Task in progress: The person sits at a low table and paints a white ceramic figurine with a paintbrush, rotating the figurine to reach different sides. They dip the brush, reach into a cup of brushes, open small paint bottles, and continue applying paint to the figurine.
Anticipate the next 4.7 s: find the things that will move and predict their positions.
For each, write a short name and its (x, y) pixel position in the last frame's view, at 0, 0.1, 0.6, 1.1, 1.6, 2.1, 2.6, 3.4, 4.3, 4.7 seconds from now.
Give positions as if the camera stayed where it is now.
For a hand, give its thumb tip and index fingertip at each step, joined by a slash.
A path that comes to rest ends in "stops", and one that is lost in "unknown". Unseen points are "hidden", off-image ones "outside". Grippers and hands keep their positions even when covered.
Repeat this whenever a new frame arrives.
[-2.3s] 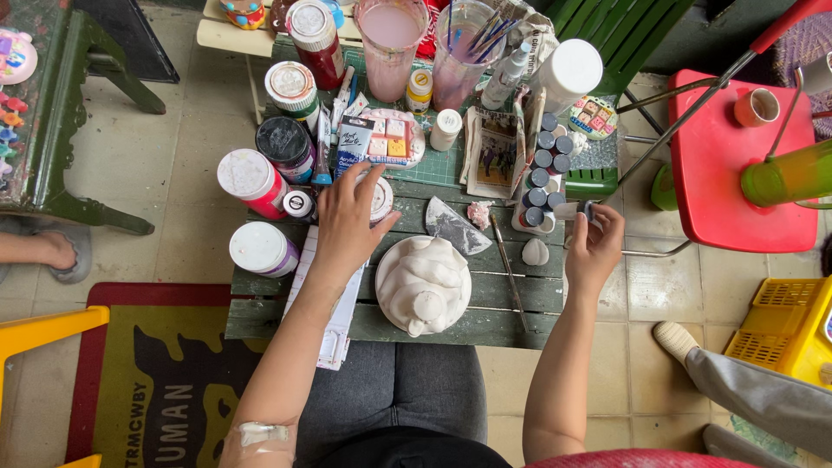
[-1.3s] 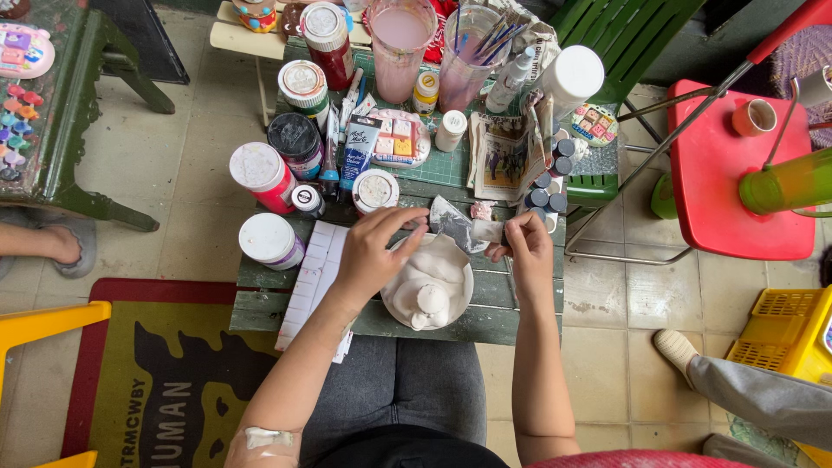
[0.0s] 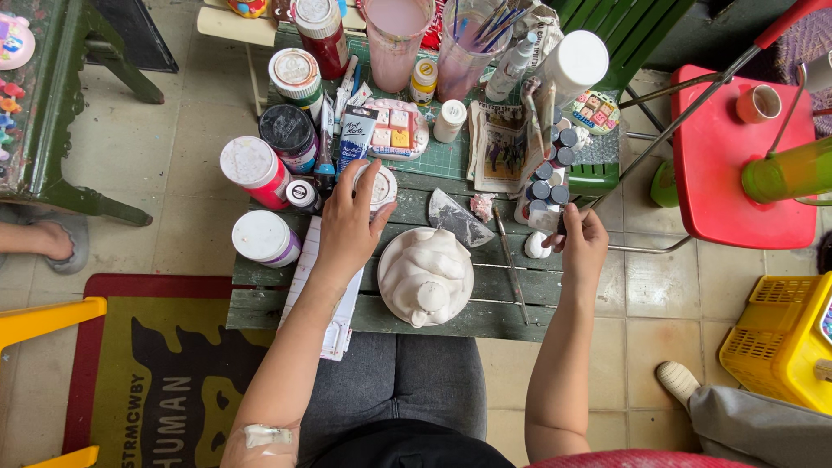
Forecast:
red paint jar with stained white lid: (380, 189) (380, 189) (380, 189) (380, 189) (380, 189) (377, 193) (371, 189) (377, 168) (386, 170) (386, 171)
small black paint bottle with white logo cap: (303, 195) (303, 195) (303, 195) (303, 195) (303, 195) (303, 195) (303, 195) (303, 195) (303, 195) (324, 201)
left hand: (395, 206)/(377, 163) (394, 207)/(376, 163) (394, 207)/(375, 165) (393, 207)/(374, 164) (394, 212)/(372, 166) (391, 215)/(369, 164) (387, 214)/(331, 146) (377, 202)/(351, 151) (400, 193)/(382, 148) (302, 202)/(300, 188)
right hand: (571, 203)/(566, 224) (573, 208)/(555, 221) (558, 214)/(565, 200) (560, 222)/(566, 199) (553, 224)/(566, 205) (542, 222)/(554, 200) (534, 216)/(546, 191) (541, 219)/(566, 195) (512, 204)/(536, 179) (500, 254)/(501, 245)

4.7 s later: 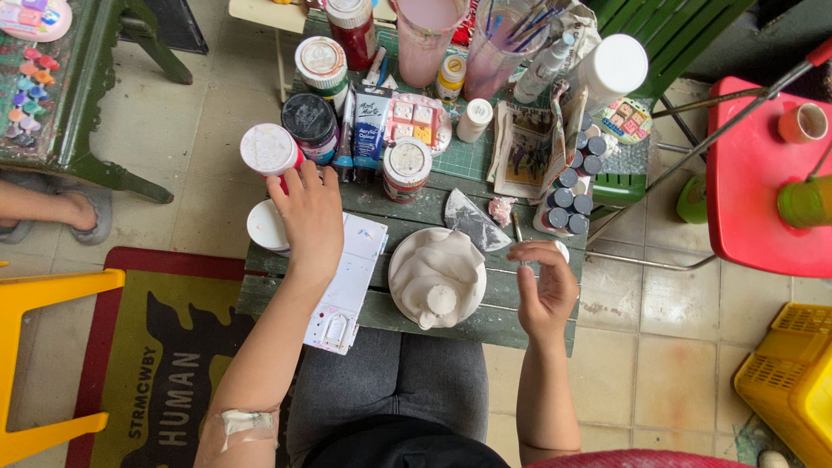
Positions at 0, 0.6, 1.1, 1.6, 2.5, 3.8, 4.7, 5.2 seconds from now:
small black paint bottle with white logo cap: (341, 194) (373, 206) (404, 224) (394, 224) (403, 205) stops
small dark paint bottle with grey cap: hidden hidden (575, 150) (587, 149) (511, 287) (393, 258) (463, 253) (437, 238)
white ceramic figurine: (437, 278) (437, 278) (437, 278) (437, 278) (437, 278) (439, 265) (494, 263) (494, 264)
left hand: (320, 193)/(319, 179) (375, 222)/(368, 190) (408, 237)/(409, 205) (397, 236)/(398, 205) (418, 289)/(408, 266) (392, 273)/(393, 248) (463, 267)/(462, 247) (440, 253)/(441, 227)
right hand: (518, 262)/(519, 253) (587, 184)/(596, 167) (559, 163)/(581, 149) (572, 150)/(594, 132) (520, 290)/(526, 274) (487, 266)/(500, 245) (550, 258)/(556, 240) (538, 288)/(554, 263)

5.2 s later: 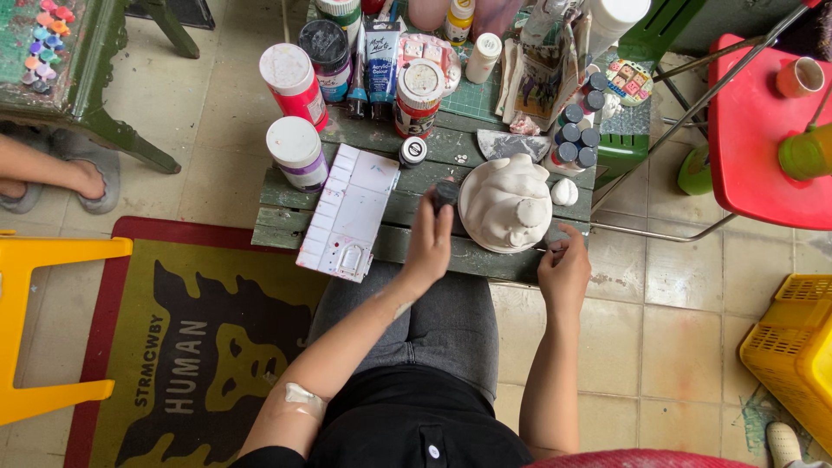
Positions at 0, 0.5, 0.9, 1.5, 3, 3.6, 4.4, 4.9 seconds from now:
small black paint bottle with white logo cap: (412, 152) (414, 176) (416, 195) (403, 205) stops
small dark paint bottle with grey cap: (445, 195) (418, 153) (403, 198) (401, 38) hidden (299, 47) (283, 77) (277, 79)
brown-handled paintbrush: hidden (568, 246) (572, 223) (428, 178) (430, 187) stops
bright blue pen with white tip: hidden hidden hidden hidden hidden (335, 49) (322, 67) (317, 66)
long light-blue and white paintbrush: hidden hidden hidden hidden hidden outside outside (351, 24)
left hand: (448, 208)/(448, 186) (422, 168)/(406, 143) (419, 206)/(398, 183) (394, 52)/(391, 31) (375, 47)/(374, 36) (331, 49)/(322, 45) (315, 69)/(299, 73) (314, 67)/(293, 76)
right hand: (545, 250)/(560, 224) (588, 282)/(584, 275) (542, 287)/(544, 268) (425, 236)/(433, 209) (477, 224)/(479, 202) (396, 43)/(388, 34) (390, 56)/(383, 55) (399, 35)/(397, 29)

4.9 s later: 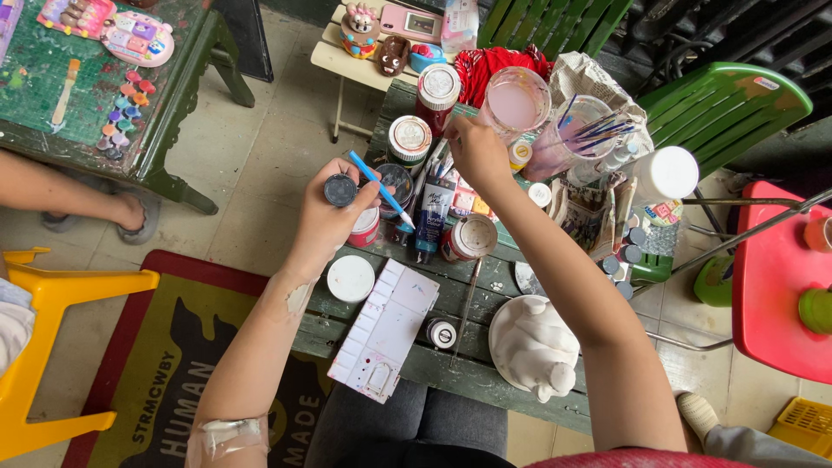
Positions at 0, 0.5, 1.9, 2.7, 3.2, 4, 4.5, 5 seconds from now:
small dark paint bottle with grey cap: (341, 191) (326, 212) (328, 259) (427, 247) (467, 249) (462, 263) (453, 242) (449, 244)
bright blue pen with white tip: (381, 189) (371, 207) (354, 244) (446, 296) stops
long light-blue and white paintbrush: (424, 177) (424, 196) stops
left hand: (376, 184)/(355, 190) (365, 198)/(342, 205) (360, 238)/(334, 245) (429, 250)/(417, 233) (469, 258)/(457, 231) (468, 277)/(470, 251) (462, 253)/(451, 228) (460, 256)/(448, 231)
right hand: (453, 140)/(452, 135) (468, 126)/(469, 116) (476, 164)/(478, 158) (592, 271)/(590, 268) (500, 290)/(507, 252) (478, 262)/(483, 268) (588, 152)/(593, 141) (621, 117)/(624, 115)

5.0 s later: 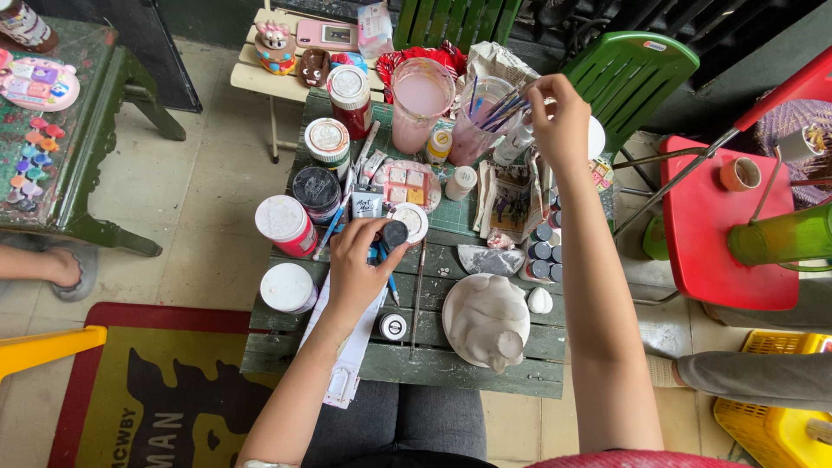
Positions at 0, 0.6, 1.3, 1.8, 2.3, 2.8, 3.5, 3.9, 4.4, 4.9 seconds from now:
small dark paint bottle with grey cap: (391, 237) (370, 254) (374, 259) (376, 263) (404, 271) (375, 255) (395, 268) stops
grey-handled paintbrush: hidden hidden hidden hidden hidden hidden (514, 83) (499, 96) (540, 80) (542, 79)
left hand: (403, 247)/(388, 224) (385, 261)/(370, 237) (389, 268)/(376, 246) (390, 272)/(376, 249) (413, 282)/(402, 261) (393, 263)/(385, 240) (406, 279)/(396, 254) stops
right hand: (529, 91)/(531, 89) (587, 71)/(582, 75) (600, 82)/(598, 83) (560, 91)/(566, 89) (519, 111)/(533, 109) (561, 95)/(562, 94) (535, 75)/(538, 77) (510, 76)/(515, 72) (599, 32)/(595, 33) (601, 33)/(602, 33)

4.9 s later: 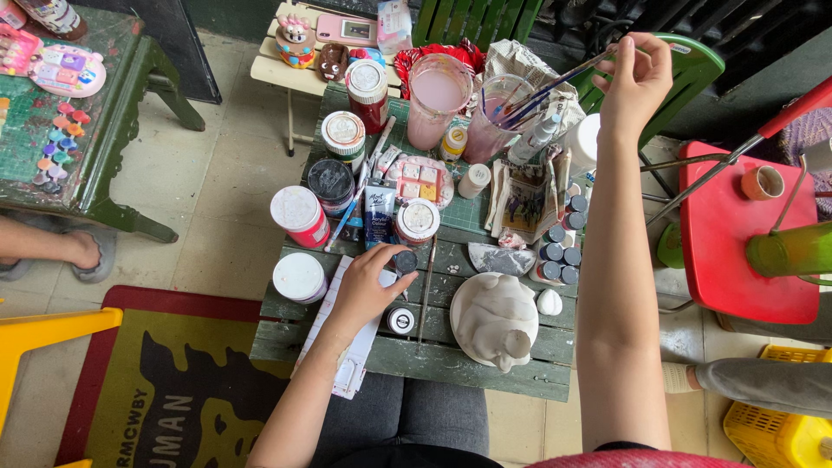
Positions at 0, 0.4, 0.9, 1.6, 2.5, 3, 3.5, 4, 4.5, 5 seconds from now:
small black paint bottle with white logo cap: (400, 321) (400, 321) (400, 321) (400, 321) (402, 296) (451, 334) (433, 333) (423, 325) (425, 318) (433, 354)
small dark paint bottle with grey cap: (403, 263) (402, 262) (400, 263) (389, 259) (394, 331) (401, 281) (398, 293) stops
white ceramic figurine: (494, 320) (494, 320) (494, 320) (494, 320) (494, 320) (494, 320) (494, 320) (497, 304) (513, 300) (513, 302)
dark blue paintbrush with orange bristles: hidden (540, 86) (578, 79) (544, 90) (498, 295) (521, 383) (507, 387) (538, 398) hidden hidden
left hand: (416, 275)/(405, 249) (414, 276)/(405, 251) (412, 276)/(403, 250) (403, 271)/(391, 247) (401, 336)/(391, 315) (409, 291)/(403, 265) (430, 359)/(425, 317) (432, 334)/(421, 304) (436, 329)/(426, 298) (441, 371)/(435, 333)
right hand: (627, 33)/(627, 34) (609, 36)/(612, 52) (662, 49)/(642, 47) (618, 71)/(611, 65) (399, 305)/(410, 279) (450, 343)/(474, 323) (424, 337)/(455, 324) (474, 322)/(531, 308) (514, 334)/(556, 300) (438, 339)/(451, 339)

